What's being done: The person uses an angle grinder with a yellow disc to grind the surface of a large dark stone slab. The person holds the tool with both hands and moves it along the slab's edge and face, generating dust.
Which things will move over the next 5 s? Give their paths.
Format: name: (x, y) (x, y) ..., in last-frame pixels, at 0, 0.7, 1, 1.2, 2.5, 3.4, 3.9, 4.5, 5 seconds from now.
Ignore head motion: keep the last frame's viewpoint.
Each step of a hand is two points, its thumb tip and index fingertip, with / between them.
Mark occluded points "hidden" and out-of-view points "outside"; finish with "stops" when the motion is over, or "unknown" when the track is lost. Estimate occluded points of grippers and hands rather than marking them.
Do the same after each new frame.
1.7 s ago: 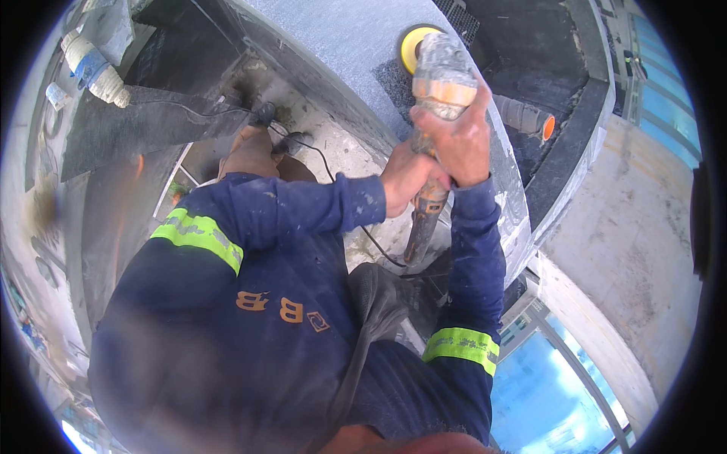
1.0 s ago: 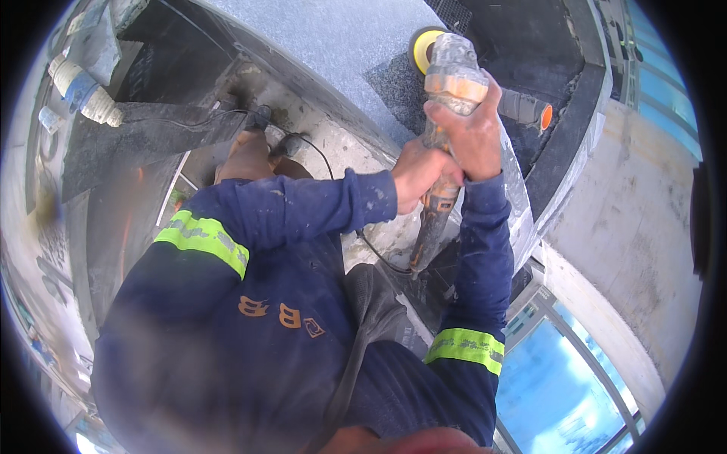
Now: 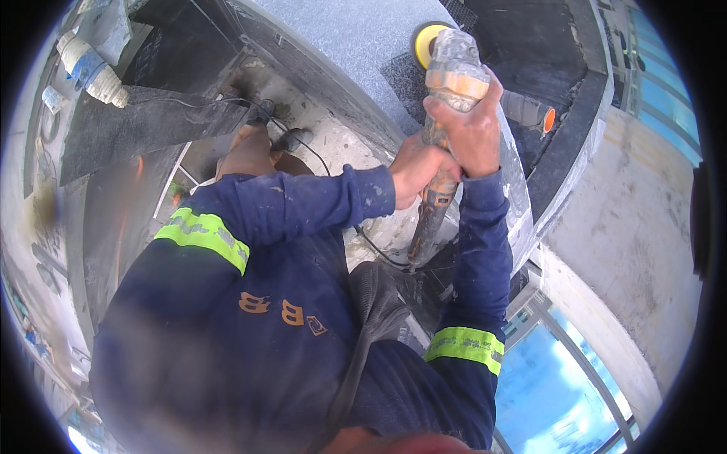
angle grinder with yellow disc: (446, 121) (417, 139) (420, 142) (436, 128) (470, 114) (468, 119) (473, 112) (467, 114) (465, 117)
left hand: (450, 178)/(456, 154) (436, 194)/(441, 168) (440, 193)/(441, 162) (441, 197)/(444, 165) (476, 156)/(483, 145) (480, 165)/(482, 149) (485, 146)/(487, 142) (482, 152)/(483, 141) (473, 165)/(476, 151)
right hand: (427, 104)/(480, 65) (405, 124)/(462, 76) (398, 134)/(450, 78) (413, 121)/(471, 80) (456, 87)/(503, 60) (450, 96)/(500, 68) (464, 85)/(498, 64) (458, 86)/(506, 69) (450, 94)/(501, 73)

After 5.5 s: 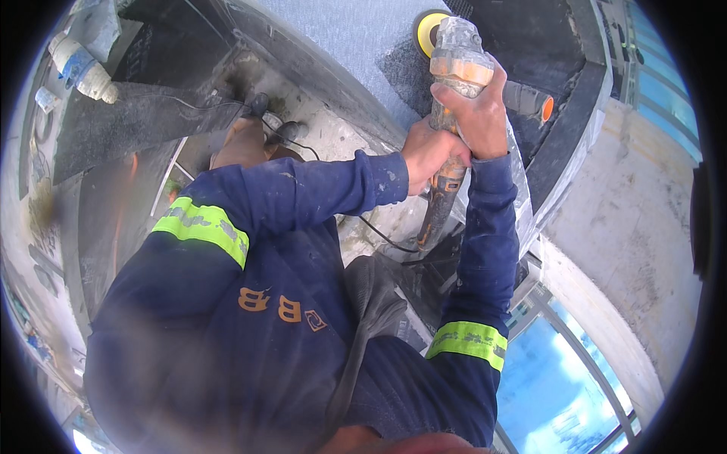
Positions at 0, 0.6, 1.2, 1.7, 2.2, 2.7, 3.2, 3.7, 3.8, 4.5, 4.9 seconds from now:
angle grinder with yellow disc: (451, 111) (440, 114) (436, 115) (440, 116) (426, 128) (420, 138) (439, 123) (436, 124) (468, 105) (438, 122) (461, 114)
left hand: (467, 154)/(469, 139) (459, 152)/(460, 141) (452, 160)/(455, 145) (447, 174)/(451, 152) (440, 180)/(443, 157) (434, 194)/(435, 159) (456, 173)/(460, 155) (454, 170)/(455, 152) (476, 151)/(477, 139) (452, 170)/(455, 154) (467, 161)/(470, 145)
right hand: (439, 86)/(492, 59) (425, 90)/(479, 57) (420, 90)/(476, 63) (418, 98)/(477, 63) (411, 107)/(471, 70) (399, 122)/(457, 74) (423, 107)/(475, 68) (428, 104)/(460, 72) (456, 82)/(462, 63) (423, 106)/(478, 70) (443, 90)/(491, 64)

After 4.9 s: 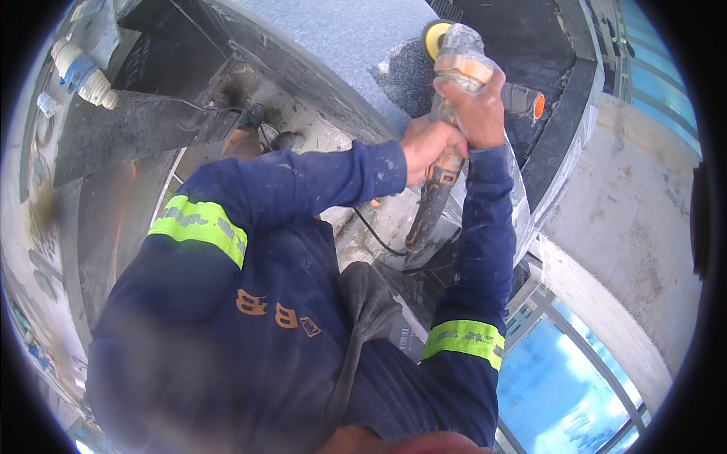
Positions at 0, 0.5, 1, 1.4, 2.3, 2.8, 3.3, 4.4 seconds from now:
angle grinder with yellow disc: (450, 111) (448, 109) (456, 102) (450, 106) (447, 109) (428, 118) (438, 115) (427, 125)
left hand: (458, 157)/(460, 142) (464, 141)/(466, 136) (465, 137)/(467, 133) (464, 134)/(465, 133) (455, 150)/(456, 145) (446, 157)/(447, 145) (448, 167)/(452, 151) (444, 172)/(446, 151)
right hand: (431, 89)/(476, 62) (441, 84)/(486, 61) (444, 72)/(496, 65) (440, 76)/(489, 63) (432, 83)/(484, 66) (414, 94)/(468, 64) (417, 95)/(471, 67) (412, 111)/(450, 73)

